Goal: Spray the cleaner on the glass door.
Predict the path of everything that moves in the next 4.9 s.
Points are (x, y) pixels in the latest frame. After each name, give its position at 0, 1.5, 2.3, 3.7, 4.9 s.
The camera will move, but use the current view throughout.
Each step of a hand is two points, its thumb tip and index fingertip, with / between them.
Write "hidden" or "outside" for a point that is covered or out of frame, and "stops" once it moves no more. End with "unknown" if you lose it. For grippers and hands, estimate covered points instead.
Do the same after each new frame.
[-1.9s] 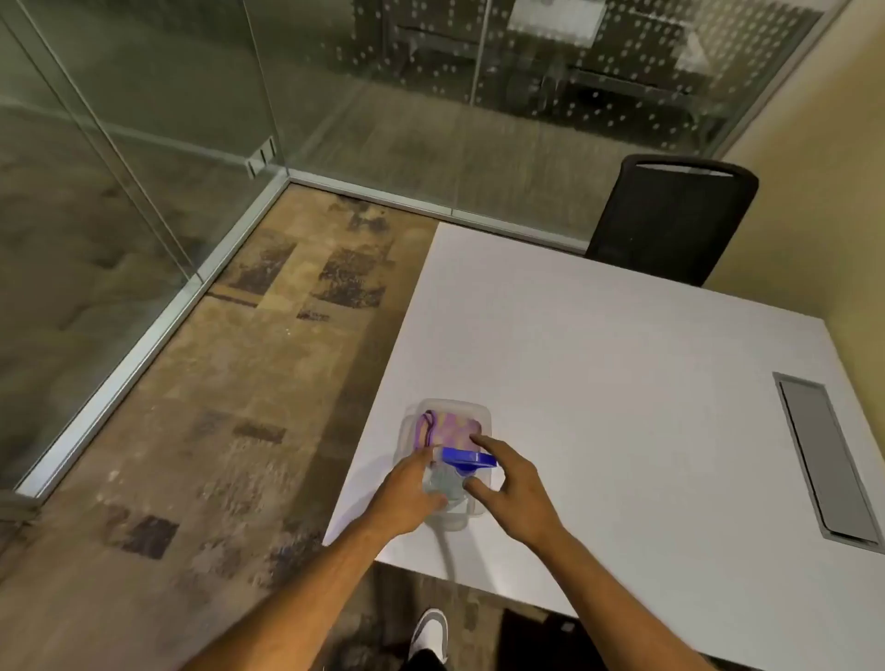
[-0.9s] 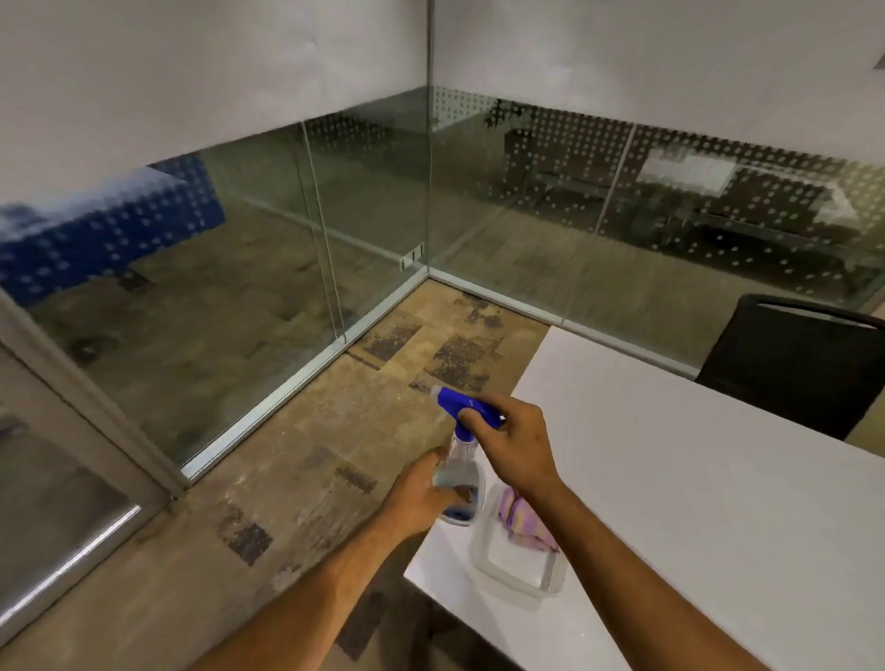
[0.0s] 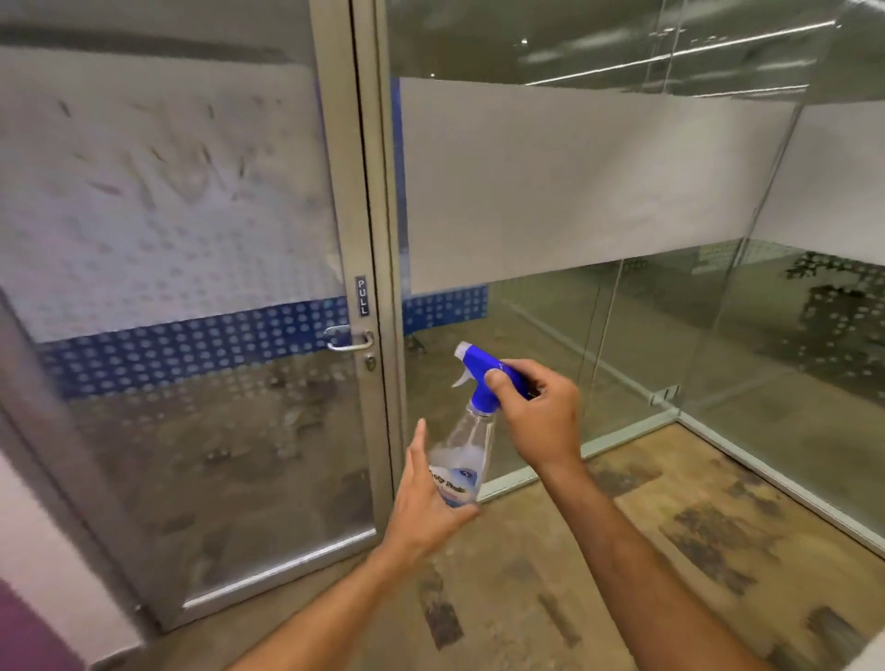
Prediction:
clear spray bottle with blue trigger head: (473, 429) (217, 263) (155, 243) (260, 254) (109, 256)
left hand: (473, 510)/(420, 415) (230, 316)/(212, 270) (176, 297)/(161, 261) (253, 305)/(252, 267) (121, 318)/(110, 271)
right hand: (488, 373)/(485, 368) (197, 188)/(195, 209) (127, 177)/(123, 197) (260, 200)/(246, 213) (97, 197)/(88, 220)

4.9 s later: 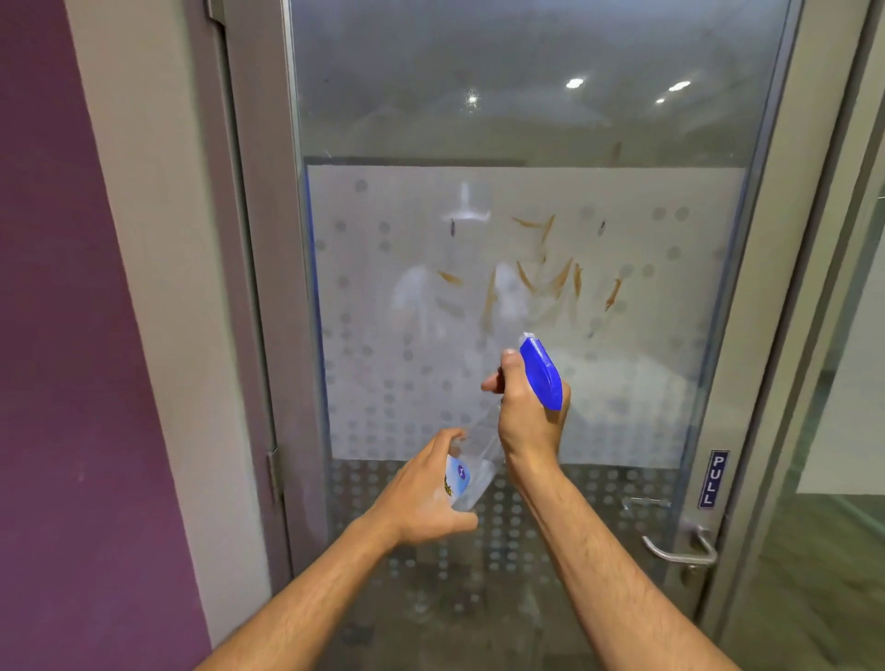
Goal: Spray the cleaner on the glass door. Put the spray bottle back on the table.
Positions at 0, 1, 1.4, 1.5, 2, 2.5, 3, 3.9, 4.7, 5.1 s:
clear spray bottle with blue trigger head: (491, 429) (634, 581) outside outside hidden hidden hidden hidden hidden hidden
left hand: (476, 516)/(468, 434) outside/(589, 563) outside outside unknown
right hand: (510, 352)/(494, 386) (638, 551)/(648, 533) outside outside unknown

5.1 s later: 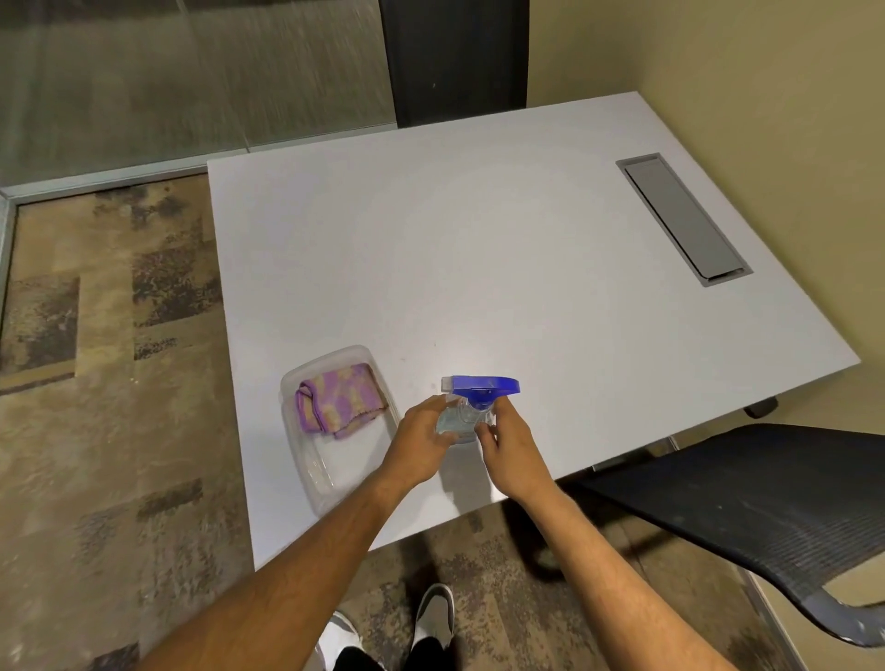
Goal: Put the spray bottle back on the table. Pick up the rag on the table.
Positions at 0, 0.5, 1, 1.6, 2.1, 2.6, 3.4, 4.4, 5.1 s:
purple and yellow rag: (340, 400) (340, 400) (340, 400) (338, 388) (337, 391) (335, 406) (191, 447) hidden hidden
left hand: (467, 432)/(464, 402) (442, 428)/(439, 393) (357, 423)/(356, 395) (352, 419)/(343, 379) (338, 412)/(344, 389) (309, 395)/(335, 393) (130, 444)/(160, 425) unknown
right hand: (480, 421)/(474, 402) (490, 422)/(495, 403) (409, 447)/(400, 443) (363, 426)/(354, 394) (365, 431)/(354, 401) (358, 412)/(375, 365) (143, 368)/(150, 376) unknown

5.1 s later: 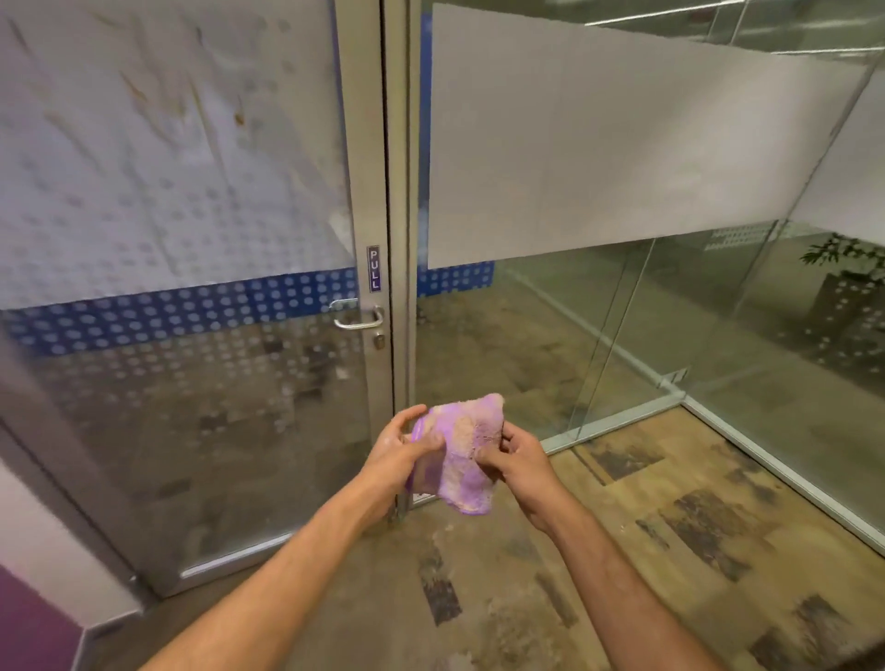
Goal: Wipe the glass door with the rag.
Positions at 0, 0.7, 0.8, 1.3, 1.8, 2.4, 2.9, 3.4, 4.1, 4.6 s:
purple and yellow rag: (458, 451) (387, 384) (372, 373) (288, 344) (239, 300) (215, 292) (194, 285) (173, 275) (201, 218) (231, 213)
left hand: (444, 440)/(428, 415) (372, 372)/(364, 342) (361, 364)/(354, 339) (275, 327)/(277, 321) (227, 289)/(227, 285) (144, 258)/(125, 241) (99, 223)/(49, 172) stops
right hand: (478, 463)/(469, 442) (392, 393)/(394, 368) (380, 384)/(384, 379) (295, 337)/(297, 331) (231, 292)/(243, 303) (216, 287)/(216, 285) (188, 279)/(201, 280) (171, 264)/(191, 260) (202, 212)/(212, 204) (224, 216)/(244, 198)

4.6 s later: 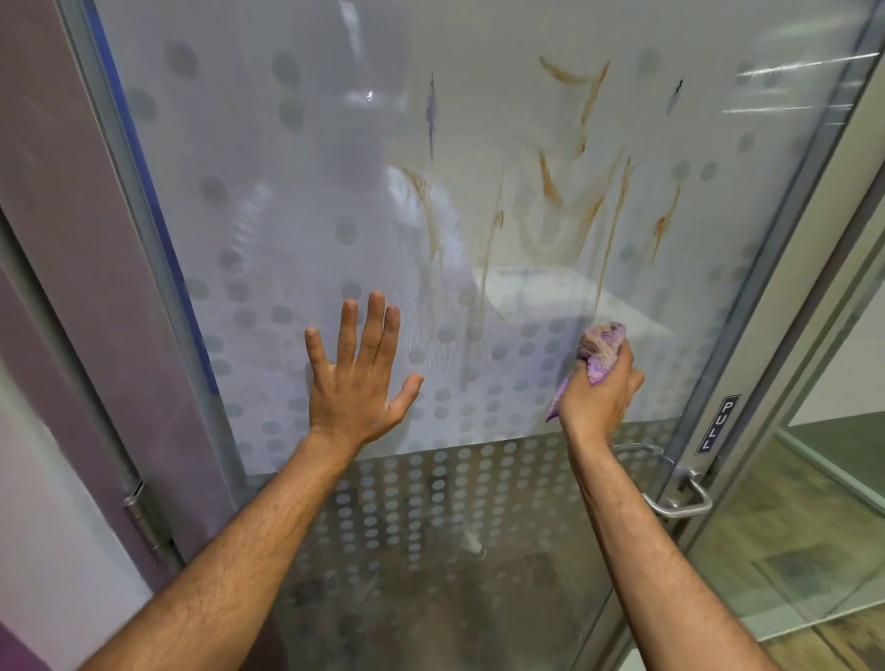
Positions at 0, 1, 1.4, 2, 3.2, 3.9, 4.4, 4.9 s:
purple and yellow rag: (592, 360) (532, 368) (657, 336) (632, 332) (453, 397) (721, 272) (648, 286) (631, 320)
left hand: (419, 372)/(384, 306) (416, 378)/(385, 303) (427, 339)/(380, 252) (417, 308)/(352, 225) (395, 307)/(351, 222) stops
right hand: (584, 365)/(614, 337) (526, 370)/(530, 346) (645, 335)/(679, 322) (641, 309)/(646, 306) (447, 415)/(440, 386) (704, 273)/(722, 264) (598, 291)/(652, 260) (586, 334)/(631, 292)

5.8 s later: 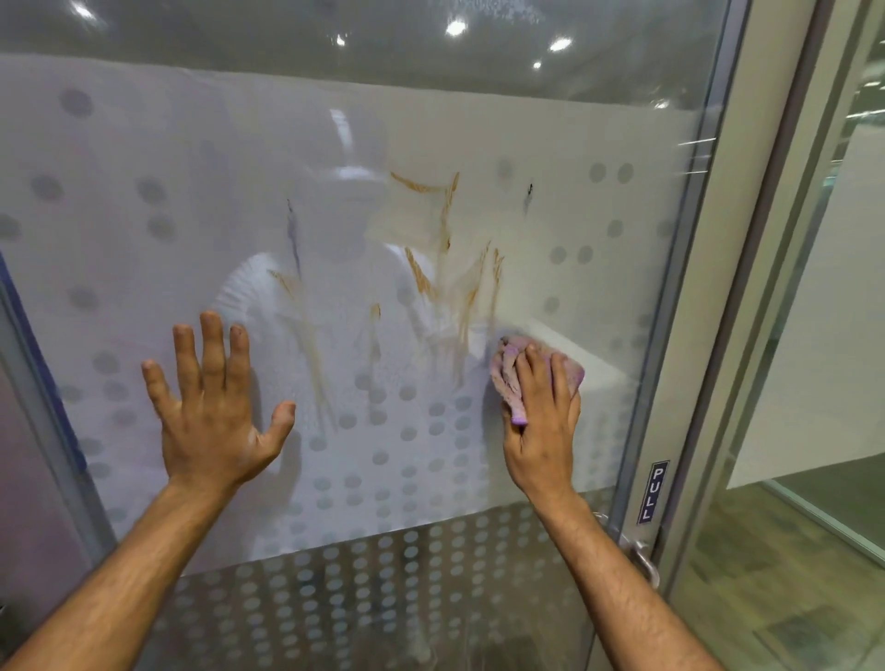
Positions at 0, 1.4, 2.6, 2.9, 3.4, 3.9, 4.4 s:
purple and yellow rag: (534, 375) (525, 301) (492, 296) (470, 357) (489, 281) (383, 351) (450, 413)
right hand: (515, 400)/(525, 351) (499, 326)/(519, 278) (434, 315)/(462, 264) (425, 396)/(433, 343) (458, 310)/(475, 267) (347, 387)/(344, 345) (413, 449)/(422, 395)

